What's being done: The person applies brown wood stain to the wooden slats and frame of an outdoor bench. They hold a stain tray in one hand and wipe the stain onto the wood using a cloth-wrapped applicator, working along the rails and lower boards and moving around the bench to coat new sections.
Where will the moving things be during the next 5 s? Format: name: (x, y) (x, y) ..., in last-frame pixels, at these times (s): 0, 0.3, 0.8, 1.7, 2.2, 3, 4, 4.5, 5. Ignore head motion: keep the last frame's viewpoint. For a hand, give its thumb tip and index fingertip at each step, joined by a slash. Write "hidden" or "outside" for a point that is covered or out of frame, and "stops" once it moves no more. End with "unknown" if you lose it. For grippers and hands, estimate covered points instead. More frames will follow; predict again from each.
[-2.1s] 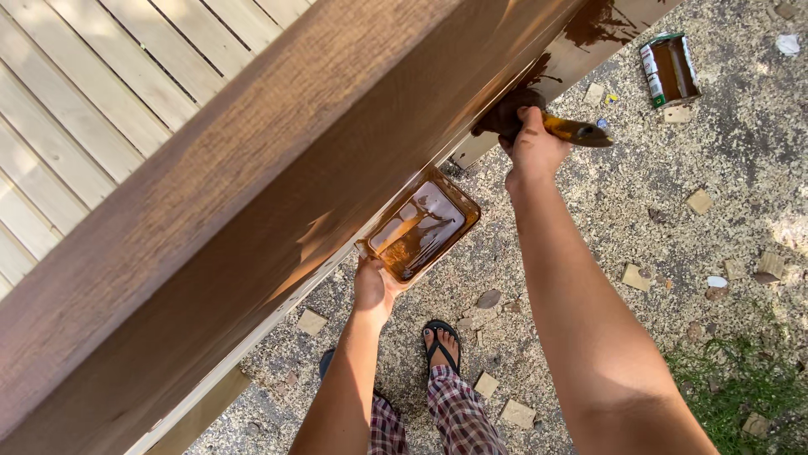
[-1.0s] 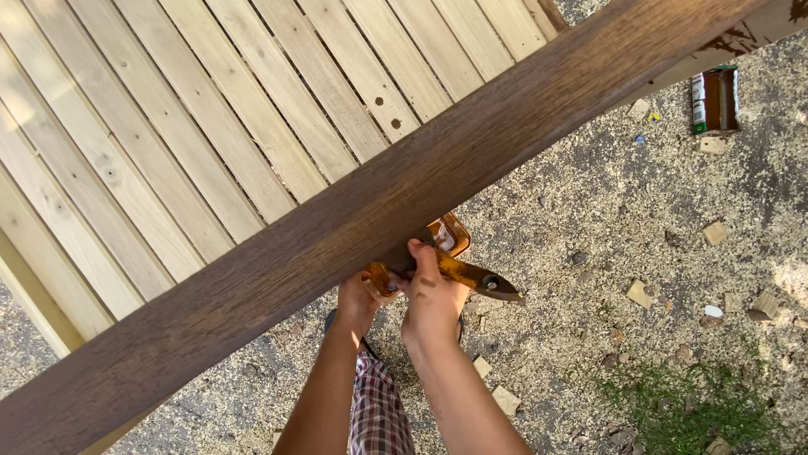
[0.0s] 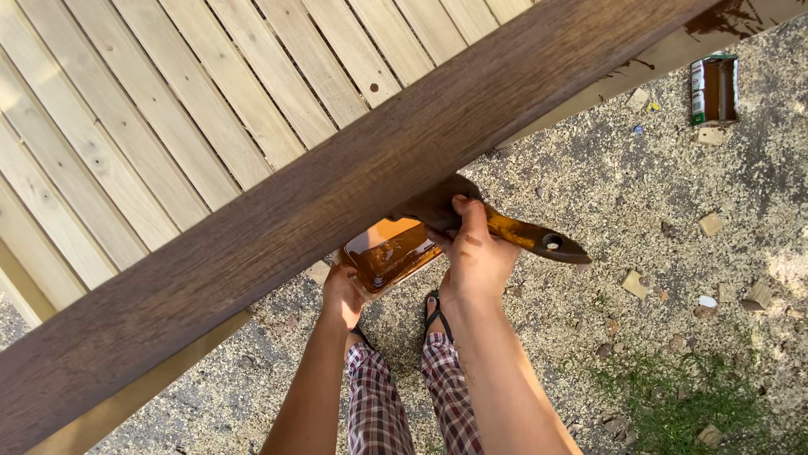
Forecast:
clear plastic stain tray: (390, 248) (398, 239) (390, 237) (393, 235) (395, 235) (397, 234) (393, 237) (366, 258) (376, 246)
cloth-wrapped brush with yellow handle: (490, 222) (509, 209) (505, 202) (538, 196) (534, 192) (498, 195) (453, 227) (427, 242) (405, 248)
left hand: (351, 267)/(361, 262) (357, 261)/(362, 247) (347, 252)/(367, 257) (346, 257)/(356, 269) (357, 267)/(362, 250) (355, 260)/(370, 257) (359, 265)/(361, 255) (330, 280)/(342, 272) (339, 272)/(349, 254)
right hand: (464, 204)/(463, 209) (491, 189)/(506, 182) (488, 178)/(499, 173) (523, 175)/(524, 168) (519, 175)/(513, 173) (483, 179)/(474, 181) (444, 213)/(444, 212) (411, 226)/(413, 225) (389, 237)/(395, 230)

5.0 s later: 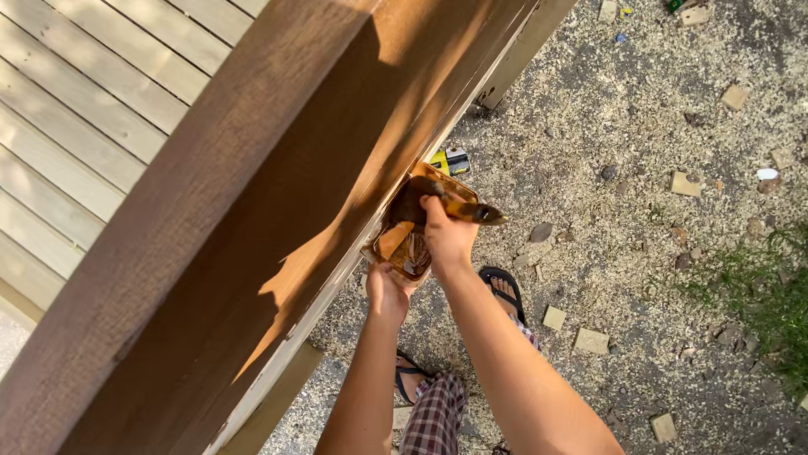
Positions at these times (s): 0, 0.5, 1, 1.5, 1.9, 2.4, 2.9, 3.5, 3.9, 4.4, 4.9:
clear plastic stain tray: (417, 224) (417, 222) (419, 216) (399, 251) (399, 250) (395, 255) (394, 261) (400, 261) (401, 254) (383, 277) (362, 304)
cloth-wrapped brush with yellow handle: (447, 205) (466, 174) (495, 149) (455, 201) (398, 289) (395, 276) (424, 254) (403, 268) (382, 305) (339, 363) (315, 396)
left hand: (392, 260)/(394, 243) (394, 247)/(398, 230) (393, 255)/(403, 242) (380, 276)/(380, 260) (355, 300)/(372, 303) (361, 293)/(366, 275) (364, 301)/(367, 278) (368, 302)/(363, 280) (361, 301)/(361, 279) (343, 320)/(348, 299) (320, 346)/(330, 331)
right hand: (429, 199)/(430, 193) (444, 165)/(450, 166) (476, 134)/(478, 132) (432, 187)/(432, 187) (375, 271)/(377, 255) (375, 260)/(384, 253) (407, 243)/(414, 232) (378, 260)/(388, 243) (361, 288)/(375, 265) (317, 346)/(334, 318) (290, 385)/(308, 352)

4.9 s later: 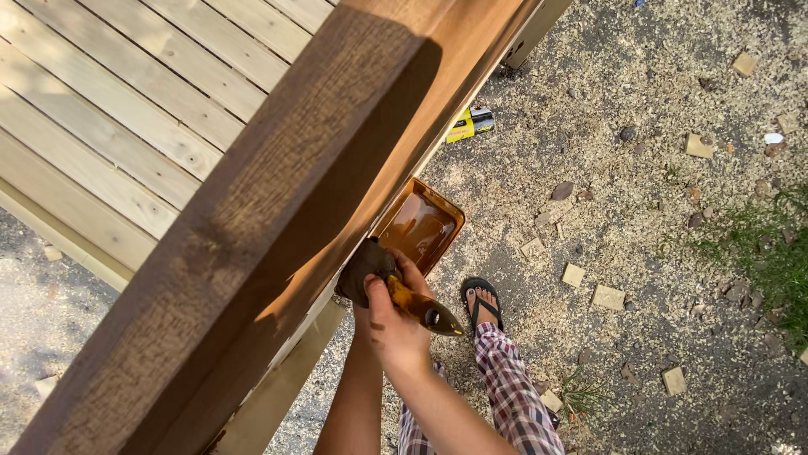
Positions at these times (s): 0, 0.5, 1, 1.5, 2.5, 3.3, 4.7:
clear plastic stain tray: (412, 233) (406, 246) (409, 234) (423, 216) (446, 184) (434, 186) (364, 300)
cloth-wrapped brush with yellow handle: (396, 289) (423, 247) (433, 220) (464, 176) (497, 165) (545, 65) (382, 344)
left hand: (370, 274)/(379, 260) (374, 286)/(373, 260) (379, 274)/(377, 252) (389, 244)/(403, 241) (417, 225)/(420, 211) (409, 228)/(423, 218) (340, 345)/(337, 317)
right hand: (373, 275)/(385, 251) (403, 234)/(413, 219) (417, 208)/(425, 202) (448, 169)/(451, 162) (480, 152)/(485, 141) (534, 50)/(539, 42) (358, 336)/(369, 309)

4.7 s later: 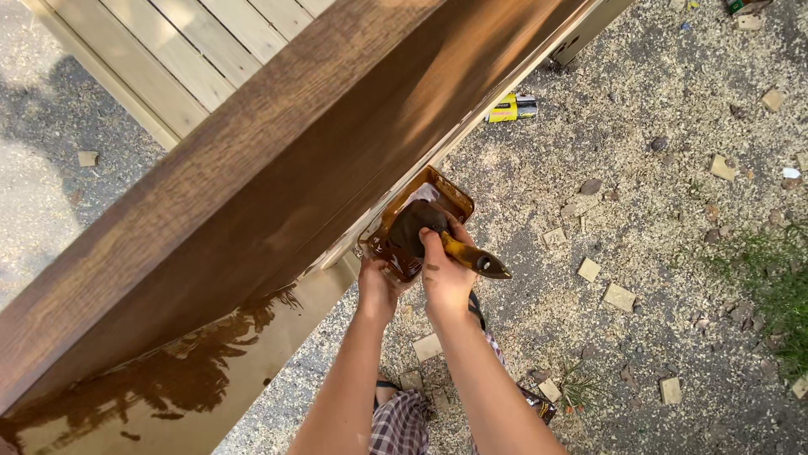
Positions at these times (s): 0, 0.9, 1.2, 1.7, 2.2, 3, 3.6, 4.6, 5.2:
clear plastic stain tray: (414, 224) (398, 246) (408, 230) (405, 233) (413, 225) (425, 214) (440, 201) (433, 208) (428, 217)
cloth-wrapped brush with yellow handle: (444, 244) (451, 223) (398, 251) (401, 242) (426, 222) (502, 158) (543, 117) (499, 160) (500, 164)
left hand: (385, 261)/(383, 238) (361, 273)/(372, 266) (363, 262)/(372, 258) (366, 268)/(373, 258) (375, 261)/(382, 245) (390, 246)/(398, 239) (399, 233)/(412, 224) (403, 238)/(416, 229) (391, 250)/(395, 237)
right hand: (425, 230)/(434, 212) (431, 208)/(438, 197) (384, 236)/(400, 223) (382, 227)/(389, 219) (405, 208)/(413, 201) (483, 146)/(488, 145) (528, 106)/(539, 108) (477, 149)/(488, 138) (479, 149)/(489, 133)

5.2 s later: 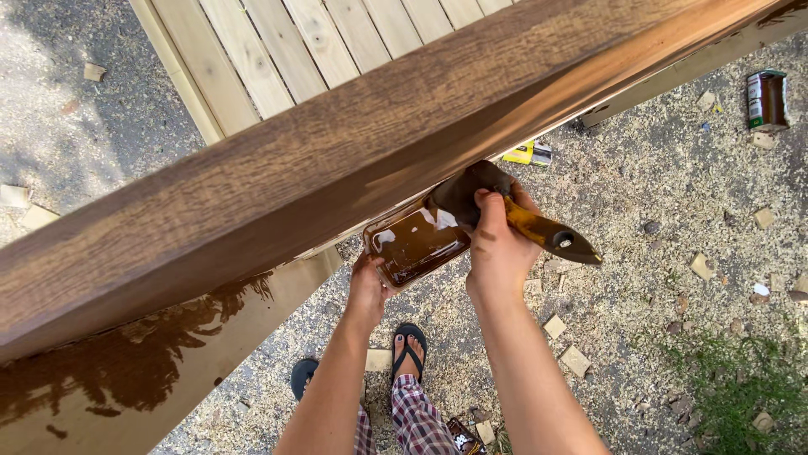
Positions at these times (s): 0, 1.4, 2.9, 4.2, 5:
clear plastic stain tray: (422, 236) (395, 254) (393, 249) (390, 253) (382, 258)
cloth-wrapped brush with yellow handle: (510, 212) (470, 239) (433, 262) (420, 262) (460, 254)
left hand: (377, 258)/(384, 246) (350, 268)/(360, 262) (351, 270)/(358, 261) (343, 278)/(344, 270) (321, 289)/(326, 276)
right hand: (495, 192)/(508, 179) (453, 221)/(459, 211) (417, 242)/(424, 233) (397, 250)/(408, 238) (438, 228)/(432, 231)

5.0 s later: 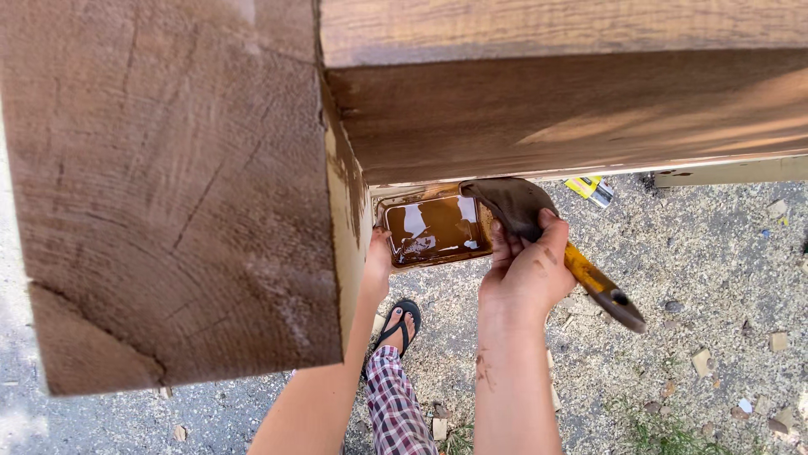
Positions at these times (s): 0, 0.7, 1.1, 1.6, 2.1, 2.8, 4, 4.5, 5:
cloth-wrapped brush with yellow handle: (558, 248) (511, 260) (476, 241) (453, 241) (448, 243) (427, 231) (487, 248) (447, 251) (467, 246)
left hand: (367, 231)/(373, 221) (382, 228)/(395, 228) (381, 227)/(388, 220) (376, 222)/(385, 217) (372, 232)/(384, 225) (363, 226)/(372, 220) (369, 215)/(376, 212) (373, 224)/(377, 221) (376, 221)/(387, 230)
right hand: (547, 214)/(536, 214) (497, 239)/(514, 224) (459, 228)/(462, 224) (449, 214)/(437, 214) (443, 218)/(428, 216) (424, 197)/(426, 198) (465, 218)/(449, 212) (466, 220)/(458, 210) (459, 221)/(441, 217)

